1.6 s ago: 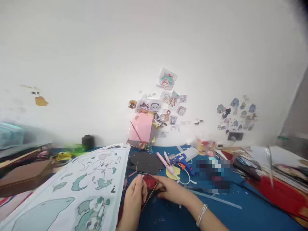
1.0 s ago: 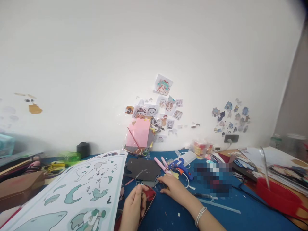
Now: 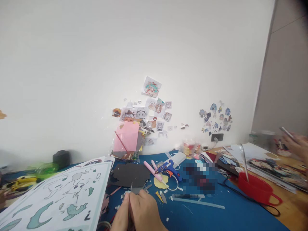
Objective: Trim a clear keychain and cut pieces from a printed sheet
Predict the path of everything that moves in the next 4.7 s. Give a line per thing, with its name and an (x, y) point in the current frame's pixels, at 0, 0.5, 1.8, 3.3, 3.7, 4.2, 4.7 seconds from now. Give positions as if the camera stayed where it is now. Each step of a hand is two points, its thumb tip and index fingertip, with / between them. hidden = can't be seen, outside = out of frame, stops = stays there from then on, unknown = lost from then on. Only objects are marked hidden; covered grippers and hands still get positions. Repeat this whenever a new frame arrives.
bunch of thin gray trimmings: (131, 192) (128, 196) (129, 196) (126, 199) (126, 200) stops
small yellow scrap: (159, 196) (159, 196) (131, 196) (128, 199) stops
left hand: (128, 199)/(131, 199) (135, 193)/(137, 204) (139, 194)/(139, 200) (138, 194)/(135, 210) (138, 193)/(135, 206) (141, 195)/(138, 203) (138, 194)/(135, 205)
right hand: (134, 198)/(130, 204) (160, 185)/(164, 187) (142, 203)/(136, 198) (165, 193)/(163, 193) (157, 192)/(157, 195) (138, 203)/(134, 207) (169, 222)/(166, 221)

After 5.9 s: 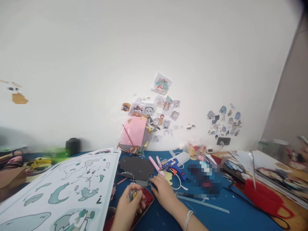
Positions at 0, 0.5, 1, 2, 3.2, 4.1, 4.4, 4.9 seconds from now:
gray animal-shaped cutout: (142, 182) (142, 182) (158, 169) (167, 187) stops
gray paper offcut: hidden hidden (156, 172) (130, 172) (135, 196) (138, 192) (140, 195) (143, 198)
bunch of thin gray trimmings: (132, 191) (132, 193) (131, 192) (133, 192) hidden (137, 197) (136, 196) (139, 194)
left hand: (144, 188)/(139, 188) (143, 185)/(139, 193) (141, 186)/(137, 185) (143, 185)/(141, 191) (137, 187)/(140, 183) (139, 185)/(144, 186) (139, 189)/(141, 188) (138, 187)/(147, 185)
right hand: (154, 189)/(148, 182) (157, 190)/(154, 190) (165, 173)/(165, 175) (140, 194)/(139, 201) (134, 214)/(132, 192) (156, 175)/(148, 186) (148, 189)/(146, 190) (143, 204)/(137, 202)

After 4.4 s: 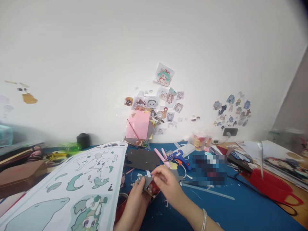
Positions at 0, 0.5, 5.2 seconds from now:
left hand: (146, 178)/(147, 178) (145, 177)/(153, 175) (154, 189)/(154, 191)
right hand: (154, 178)/(152, 180) (150, 192)/(144, 190) (133, 186)/(128, 186)

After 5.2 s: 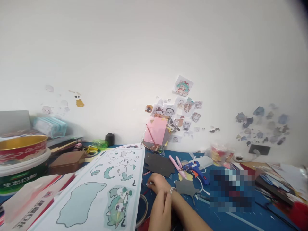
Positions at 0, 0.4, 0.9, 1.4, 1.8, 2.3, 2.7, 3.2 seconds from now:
bunch of white paper scraps: hidden (160, 174) (163, 181) (159, 193) (158, 196) (157, 196) (162, 200) (166, 205)
left hand: (171, 192)/(171, 195) (160, 186)/(156, 182) (157, 183)/(159, 183) (158, 181)/(166, 191) (155, 180)/(162, 186) (159, 183)/(162, 189) (165, 190)/(167, 189) (167, 192)/(170, 195)
right hand: (149, 187)/(146, 186) (160, 175)/(158, 176) (162, 181)/(161, 182) (159, 204)/(159, 195) (165, 187)/(163, 180) (159, 193)/(159, 197) (187, 228)/(186, 216) (184, 208)/(182, 216)

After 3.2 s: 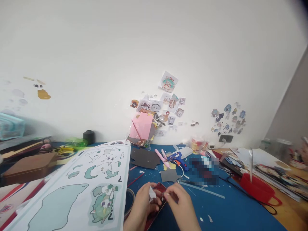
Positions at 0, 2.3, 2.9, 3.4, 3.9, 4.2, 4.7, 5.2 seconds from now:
large dark gray sheet: (145, 158) (145, 158) (145, 158) (145, 158) (145, 158) (145, 158) (144, 149) (150, 140)

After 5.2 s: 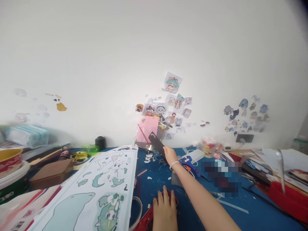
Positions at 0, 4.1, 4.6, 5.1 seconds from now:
red pencil tin: (147, 219) (147, 219) (147, 219) (154, 203)
large dark gray sheet: (157, 144) (150, 160) stops

